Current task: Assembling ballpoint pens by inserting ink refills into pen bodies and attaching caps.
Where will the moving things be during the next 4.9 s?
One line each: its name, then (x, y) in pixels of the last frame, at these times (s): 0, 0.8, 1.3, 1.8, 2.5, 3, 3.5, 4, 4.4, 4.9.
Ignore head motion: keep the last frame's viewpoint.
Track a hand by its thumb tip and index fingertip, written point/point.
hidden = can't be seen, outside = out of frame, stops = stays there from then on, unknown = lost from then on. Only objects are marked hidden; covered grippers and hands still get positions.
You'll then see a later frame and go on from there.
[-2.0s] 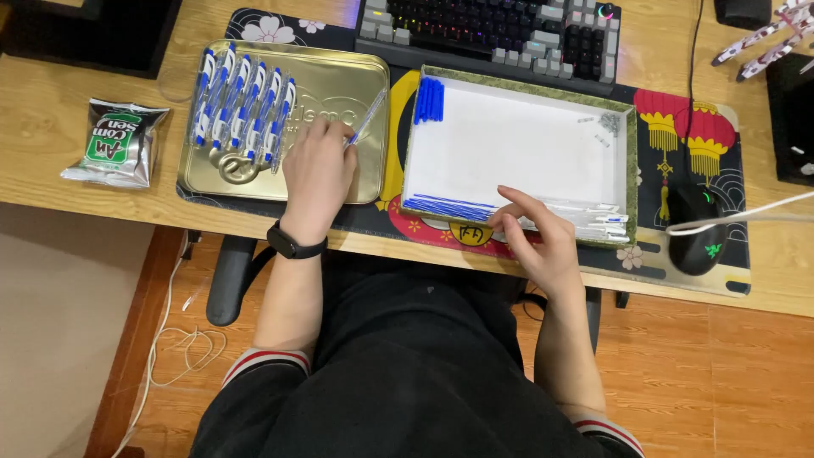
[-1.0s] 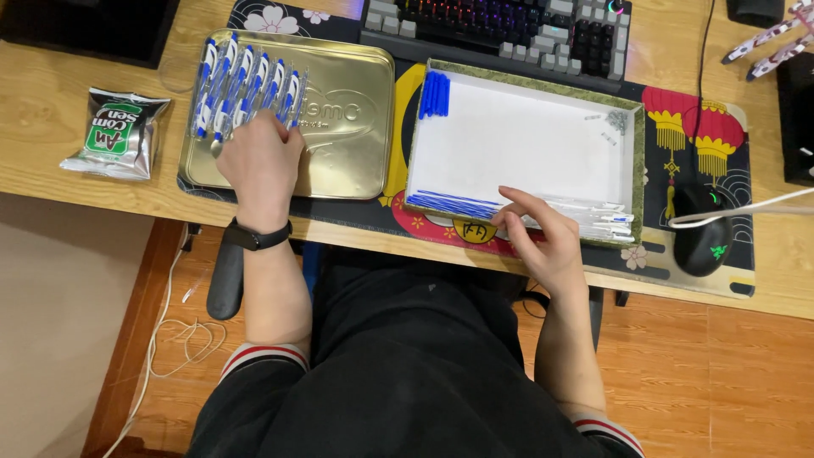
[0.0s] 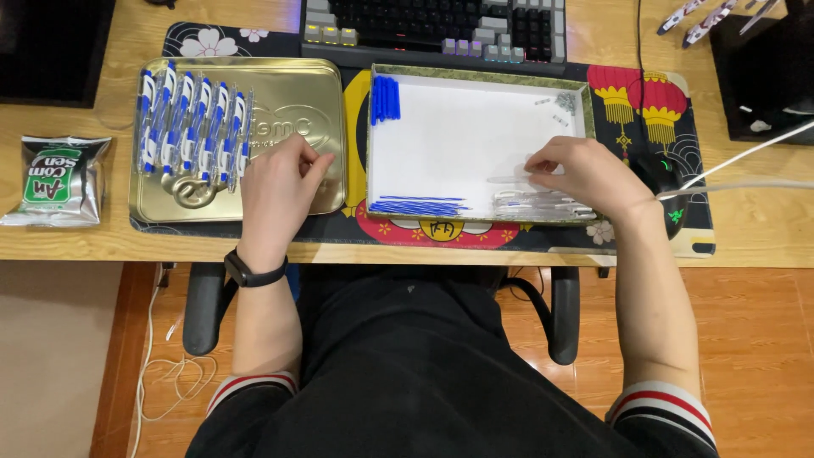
clear pen barrel with white clip: (529, 179) (475, 196) (391, 197) (370, 182) (399, 202) (410, 211) (411, 216) (407, 215) (399, 205) (396, 202)
left hand: (331, 159)/(316, 169) (449, 218)/(463, 189) (396, 191)/(386, 181) (390, 185)/(361, 175) (425, 198)/(435, 195) (433, 212)/(446, 197) (439, 218)/(445, 201) (436, 218)/(443, 200) (426, 203)/(435, 185) (420, 199)/(429, 180)
right hand: (529, 180)/(529, 168) (489, 207)/(480, 177) (533, 158)/(546, 133) (538, 156)/(550, 138) (556, 131)/(556, 125) (530, 152)/(522, 137) (458, 211)/(445, 202) (453, 214)/(438, 200) (455, 170)/(449, 160) (432, 202)/(436, 200)

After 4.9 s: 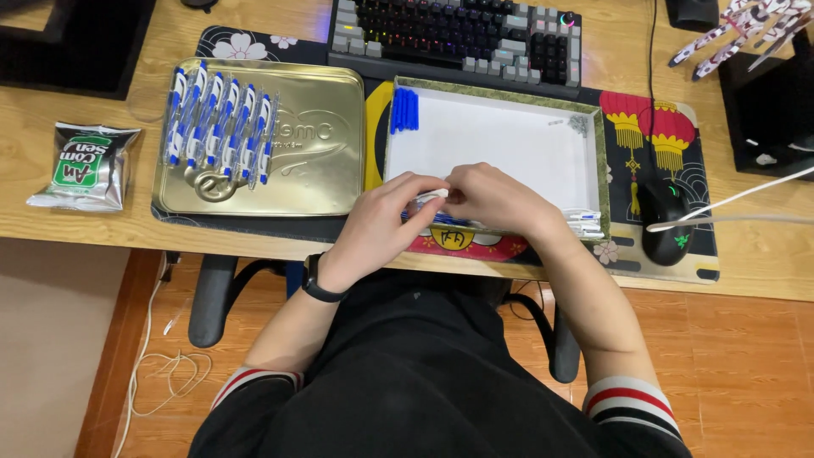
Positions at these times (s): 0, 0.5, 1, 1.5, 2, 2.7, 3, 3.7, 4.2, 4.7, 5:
clear pen barrel with white clip: (415, 204) (414, 201) (404, 194) (401, 193) (408, 195) (410, 195) (406, 194) (399, 186) (397, 181) (396, 181) (411, 202)
thin blue ink refill: hidden (444, 211) (456, 190) (452, 192) (484, 188) (491, 155) (475, 158) hidden hidden hidden hidden
blue plastic pen cap: hidden hidden hidden hidden hidden hidden hidden (417, 110) (434, 136) (471, 151) (470, 187)
left hand: (438, 202)/(448, 184) (435, 201)/(445, 183) (428, 194)/(434, 181) (423, 190)/(430, 183) (435, 190)/(441, 181) (436, 193)/(442, 177) (433, 192)/(440, 176) (423, 184)/(418, 173) (420, 179)/(417, 168) (419, 179)/(425, 162) (442, 201)/(448, 186)
right hand: (446, 208)/(450, 207) (453, 203)/(455, 202) (484, 202)/(481, 202) (475, 201)/(464, 195) (477, 180)/(461, 163) (525, 134)/(527, 125) (506, 138)/(507, 129) (433, 131)/(424, 111) (454, 131)/(453, 135) (465, 157)/(461, 143) (467, 192)/(465, 181)

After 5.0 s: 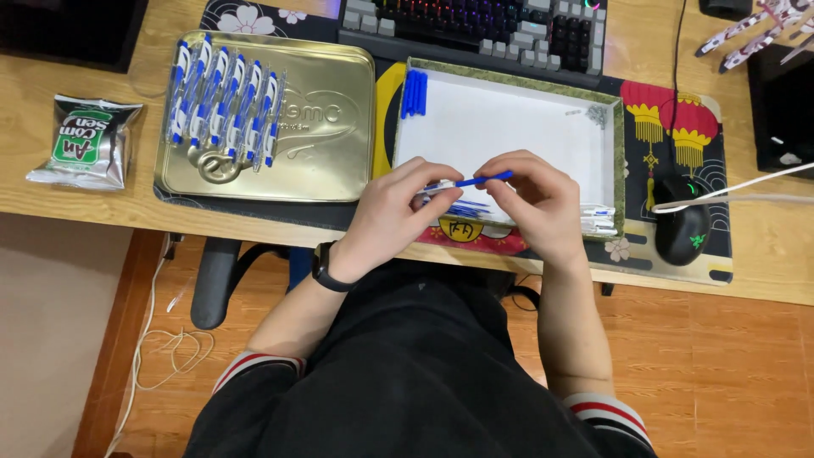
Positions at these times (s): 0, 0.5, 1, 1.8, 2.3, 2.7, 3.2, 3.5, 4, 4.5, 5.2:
clear pen barrel with white clip: (424, 192) (439, 205) (457, 209) (458, 221) (457, 221) (452, 232) (439, 226) (449, 223) (319, 117) (335, 131) (292, 125)
blue plastic pen cap: (486, 179) (497, 198) (509, 209) (507, 223) (503, 217) (500, 227) (466, 223) (479, 217) (339, 98) (345, 115) (300, 100)
black computer mouse: (682, 220) (682, 220) (682, 220) (682, 220) (682, 220) (682, 220) (682, 220) (682, 220) (696, 199) (677, 208) (676, 207)
left hand: (456, 193)/(463, 177) (470, 206)/(475, 193) (477, 213)/(486, 206) (482, 226)/(486, 218) (482, 224)/(483, 218) (482, 237)/(487, 223) (472, 234)/(472, 217) (475, 228)/(479, 205) (338, 113)/(332, 105) (330, 135)/(333, 127) (292, 130)/(291, 121)
right hand: (482, 184)/(481, 172) (496, 203)/(495, 194) (506, 209)/(503, 202) (499, 226)/(496, 220) (504, 223)/(503, 204) (515, 226)/(522, 220) (483, 239)/(472, 219) (505, 235)/(507, 180) (695, 172)/(712, 168) (664, 205)/(693, 179) (667, 202)/(696, 175)

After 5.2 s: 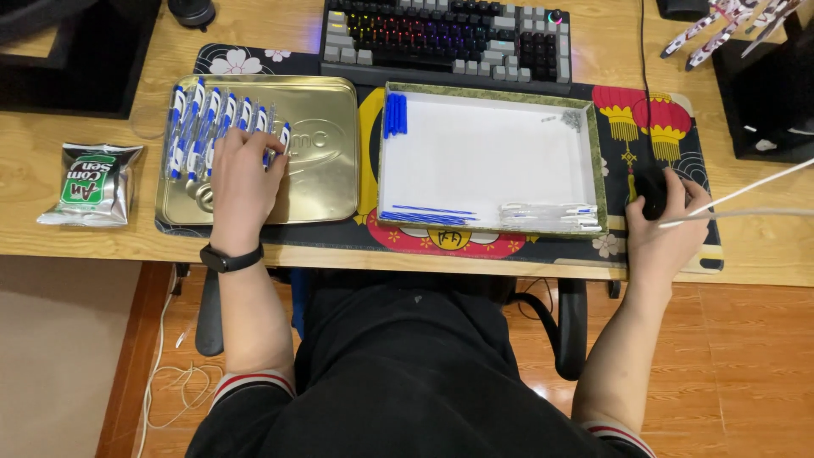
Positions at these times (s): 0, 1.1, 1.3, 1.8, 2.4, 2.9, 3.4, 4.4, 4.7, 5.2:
clear pen barrel with white clip: hidden (540, 202) (536, 201) (484, 202) (452, 191) (406, 209) (427, 213) (394, 182) (373, 167) (378, 170)
left hand: (281, 157)/(279, 149) (445, 234)/(450, 212) (446, 233)/(450, 211) (457, 223)/(469, 192) (437, 203)/(432, 191) (424, 231)/(413, 201) (448, 222)/(451, 205) (413, 185)/(417, 162) (390, 166)/(391, 146) (397, 169)/(397, 151)
right hand: (644, 197)/(668, 168) (534, 213)/(529, 198) (536, 205)/(532, 196) (488, 209)/(478, 195) (558, 121)/(562, 127) (532, 138)/(530, 132) (469, 208)/(460, 201) (457, 176)/(441, 146) (432, 221)/(434, 211) (440, 216)/(442, 213)

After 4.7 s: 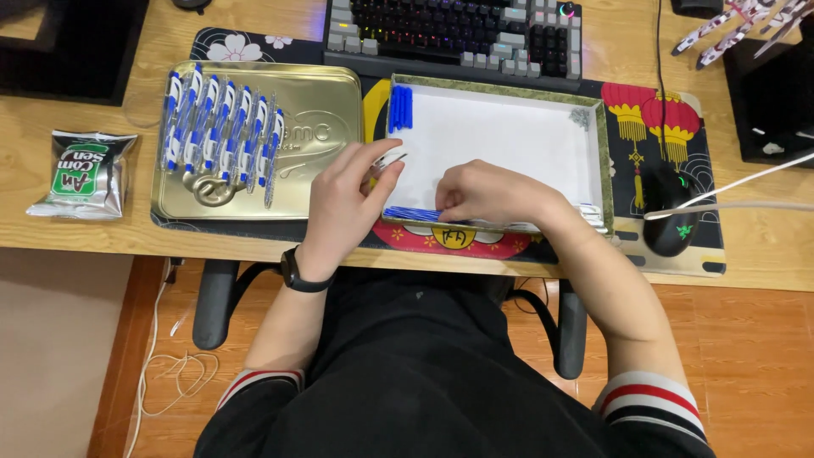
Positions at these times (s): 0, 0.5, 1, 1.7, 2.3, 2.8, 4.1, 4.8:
clear pen barrel with white clip: (382, 165) (387, 168) (392, 176) (390, 177) (374, 167) (377, 169) (396, 187) (404, 191)
thin blue ink refill: (426, 212) (426, 210) (483, 128) (466, 135) hidden hidden hidden hidden
blue plastic pen cap: hidden hidden hidden hidden (409, 107) (441, 127) (447, 164) (455, 172)
left hand: (400, 165)/(401, 144) (406, 168)/(407, 149) (413, 176)/(416, 161) (410, 175)/(416, 160) (395, 165)/(393, 151) (396, 165)/(396, 154) (416, 181)/(423, 166) (424, 189)/(430, 174)
right hand: (439, 220)/(441, 209) (447, 215)/(449, 212) (473, 140)/(466, 134) (460, 141)/(459, 131) (426, 129)/(412, 110) (462, 120)/(454, 121) (439, 166)/(447, 160) (447, 176)/(451, 167)

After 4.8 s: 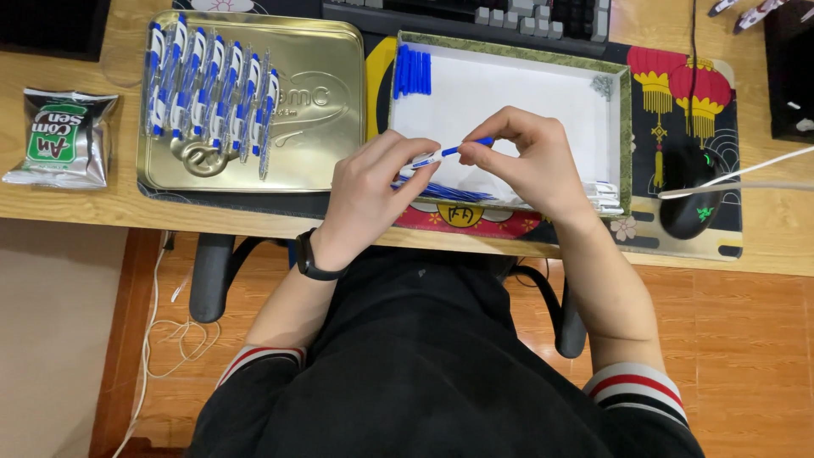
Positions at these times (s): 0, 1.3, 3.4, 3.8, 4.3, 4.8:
clear pen barrel with white clip: (410, 167) (429, 195) (261, 93) (288, 103) (325, 103) (278, 107)
blue plastic pen cap: (467, 146) (474, 191) (279, 72) hidden hidden hidden
black computer mouse: (689, 191) (689, 191) hidden (691, 177) (686, 173) (686, 171)
left hand: (431, 165)/(439, 148) (458, 193)/(461, 182) (277, 94)/(272, 67) (261, 116)/(271, 99) (305, 125)/(316, 117) (263, 126)/(285, 133)
right hand: (457, 150)/(463, 141) (493, 193)/(485, 190) unknown

